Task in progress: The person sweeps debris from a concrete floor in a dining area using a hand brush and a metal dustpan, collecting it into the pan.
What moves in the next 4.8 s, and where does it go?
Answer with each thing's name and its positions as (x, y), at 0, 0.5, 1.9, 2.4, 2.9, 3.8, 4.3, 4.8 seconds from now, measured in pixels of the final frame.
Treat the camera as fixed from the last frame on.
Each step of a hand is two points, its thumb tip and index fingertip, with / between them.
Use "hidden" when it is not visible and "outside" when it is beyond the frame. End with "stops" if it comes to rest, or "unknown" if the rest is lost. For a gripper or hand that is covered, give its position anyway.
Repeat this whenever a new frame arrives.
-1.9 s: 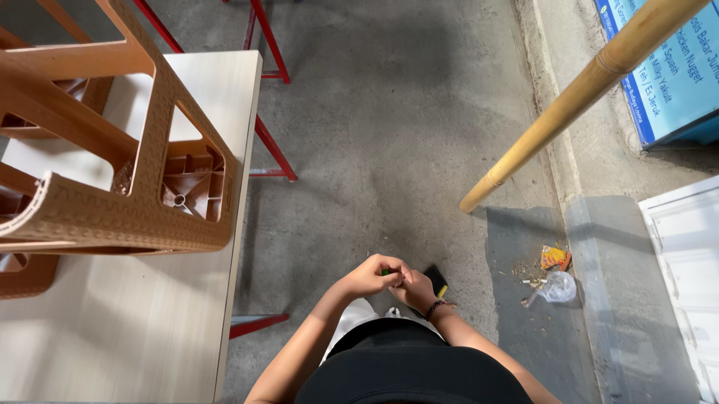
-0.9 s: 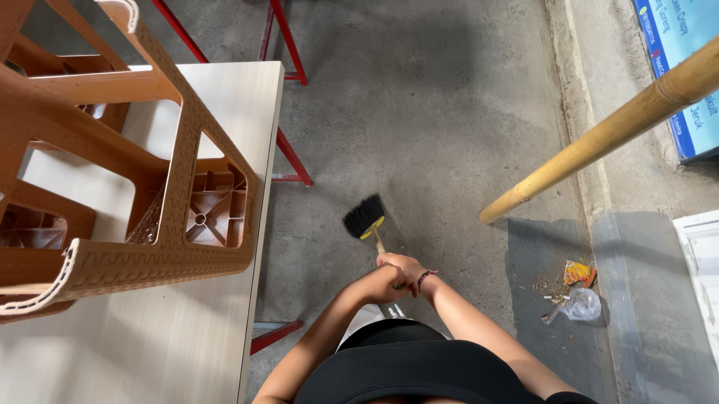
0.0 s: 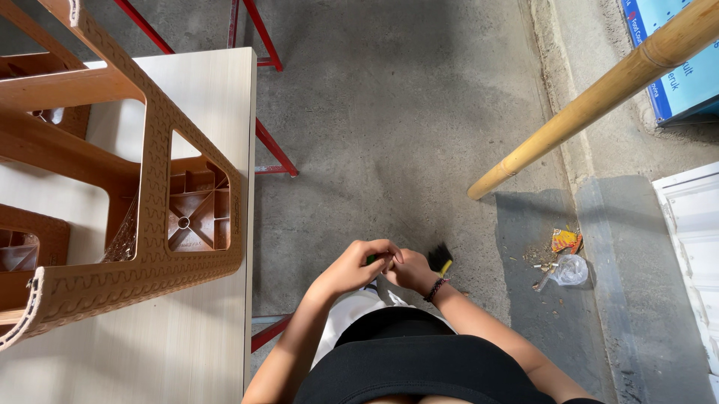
broom with black bristles and wooden handle: (442, 265) (382, 209) (399, 175) (467, 205) (480, 163) (469, 176) (491, 226) (414, 176)
left hand: (391, 259)/(400, 260) (401, 271)/(409, 268) (390, 218)/(398, 213) (434, 202)/(442, 201) (426, 179)/(442, 171) (468, 190)/(477, 189) (427, 190)/(439, 189) (412, 227)/(421, 224)
right hand: (385, 272)/(388, 270) (376, 250)/(376, 248) (374, 216)/(376, 219) (419, 226)/(420, 221) (410, 195)/(420, 192) (440, 206)/(438, 199) (419, 218)/(424, 216) (396, 205)/(400, 215)

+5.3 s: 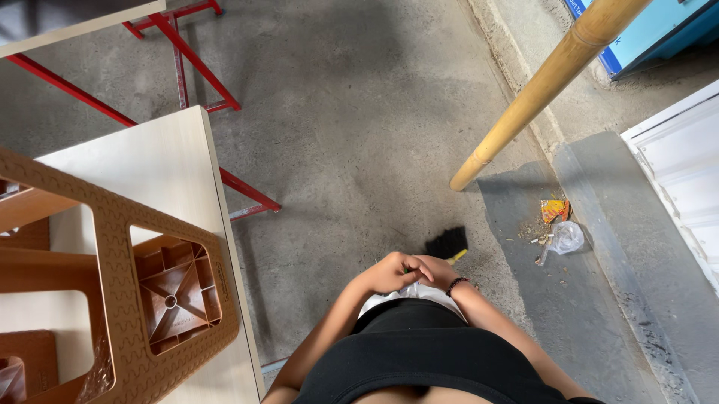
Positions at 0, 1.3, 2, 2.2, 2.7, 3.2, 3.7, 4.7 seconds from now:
broom with black bristles and wooden handle: (451, 252) (404, 274) (541, 367) (546, 363) (474, 308) (533, 360) (520, 334) (617, 397)
left hand: (419, 275)/(430, 279) (426, 321)/(437, 327) (482, 365)/(493, 372) (479, 386)/(494, 396) outside outside outside outside
right hand: (415, 276)/(409, 267) (400, 292)/(395, 294) (459, 347)/(471, 352) (454, 355)/(466, 359) (444, 353)/(448, 356) (481, 377)/(486, 379) (466, 345)/(475, 342) (514, 374)/(522, 375)

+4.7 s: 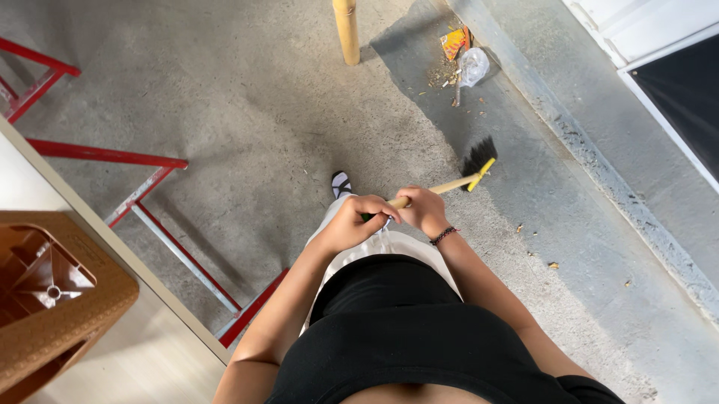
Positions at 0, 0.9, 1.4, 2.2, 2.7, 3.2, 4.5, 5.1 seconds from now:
broom with black bristles and wooden handle: (462, 181) (416, 93) (462, 100) (416, 2) (540, 48) outside outside outside
yellow-orange snack wrapper: (453, 43) (453, 43) (453, 43) (453, 43) (453, 43) (453, 43) (453, 43) outside
left hand: (384, 220)/(396, 221) (419, 151)/(427, 156) (386, 81)/(397, 82) (424, 73)/(432, 77) (451, 5)/(464, 7) outside outside outside
right hand: (391, 206)/(399, 204) (392, 142)/(401, 148) (391, 126)/(398, 129) (390, 66)/(400, 71) (439, 75)/(447, 77) outside outside outside

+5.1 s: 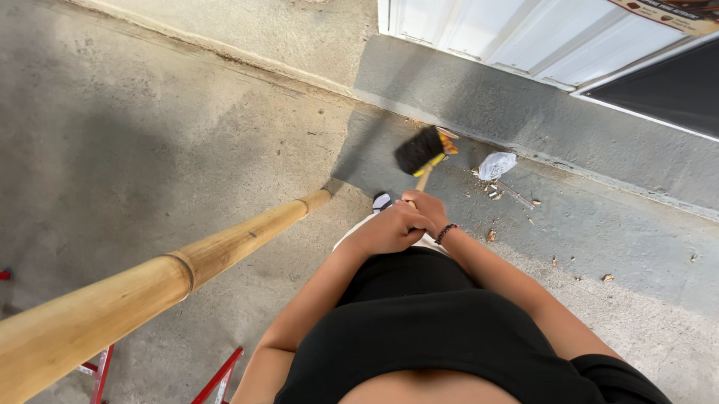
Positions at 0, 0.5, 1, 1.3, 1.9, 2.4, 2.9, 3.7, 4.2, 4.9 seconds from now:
broom with black bristles and wooden handle: (426, 169) (462, 187) (384, 147) (453, 168) (452, 170) (512, 198) (570, 232) (544, 196) (582, 219) (549, 195)
yellow-orange snack wrapper: (447, 144) (499, 158) (499, 160) (499, 160) (499, 160) (499, 160) (543, 189) (527, 189) stops
crumpled clear plastic bag: (497, 165) (497, 165) (497, 165) (497, 165) (497, 165) (497, 165) outside (605, 201) stops
clear plastic straw: (516, 195) (516, 195) (516, 195) (516, 195) (516, 195) (516, 195) (603, 250) (549, 238) stops
pile of cigarette butts and crumbs: (490, 189) (495, 187) (488, 183) (488, 183) (488, 183) (488, 183) (633, 228) (532, 210) stops
left hand: (421, 234)/(433, 234) (382, 209)/(395, 210) (423, 220)/(430, 223) (422, 220)/(431, 222) (439, 245)/(454, 250) (490, 269)/(499, 276) (494, 244)/(507, 250) (527, 263)/(534, 267) (505, 241)/(520, 246) (547, 269)/(552, 274)
right hand: (399, 205)/(411, 209) (387, 205)/(393, 204) (375, 187)/(389, 193) (406, 189)/(415, 196) (400, 210)/(403, 207) (454, 225)/(458, 226) (467, 227)/(475, 226) (490, 211)/(492, 216) (481, 209)/(486, 215) (498, 205)/(498, 213)

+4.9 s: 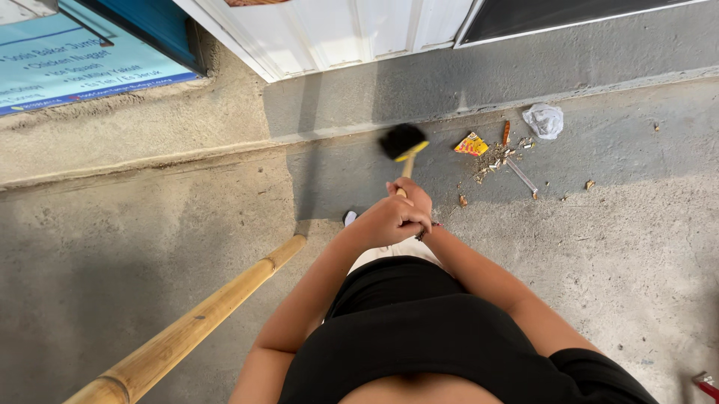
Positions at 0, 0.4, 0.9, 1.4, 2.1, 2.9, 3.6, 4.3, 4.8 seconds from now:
broom with black bristles and wooden handle: (409, 160) (455, 169) (404, 187) (537, 184) (611, 241) (564, 248) (594, 262) (598, 213) (620, 305)
left hand: (419, 229)/(425, 232) (392, 220)/(403, 222) (450, 243)/(462, 247) (501, 224)/(511, 229) (583, 200)/(591, 215) (559, 216)/(552, 217) (571, 226)/(571, 231) (542, 220)/(544, 220) (609, 278)/(607, 283)
right hand: (389, 187)/(396, 193) (384, 196)/(400, 200) (398, 225)/(397, 224) (467, 218)/(471, 213) (519, 217)/(518, 211) (503, 201)/(506, 204) (532, 211)/(522, 220) (532, 184)/(528, 190) (561, 249)/(552, 257)

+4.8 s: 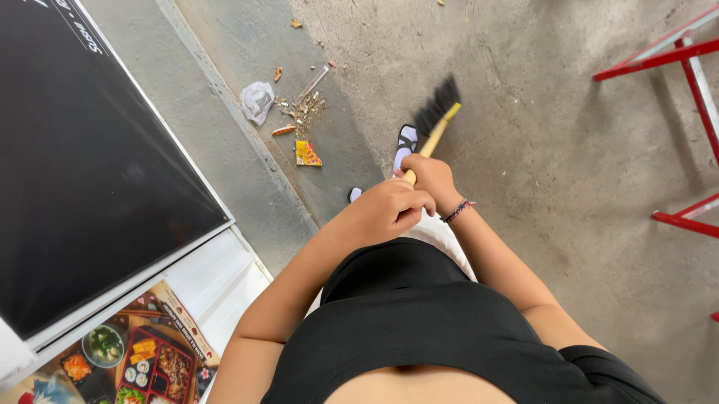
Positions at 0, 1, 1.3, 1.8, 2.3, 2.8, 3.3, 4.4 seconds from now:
broom with black bristles and wooden handle: (437, 131) outside outside outside outside outside outside outside
left hand: (419, 214)/(425, 215) (529, 47)/(533, 48) outside/(545, 2) outside outside outside outside outside
right hand: (395, 173)/(406, 173) (430, 57)/(444, 58) (475, 10)/(488, 15) outside outside outside outside outside

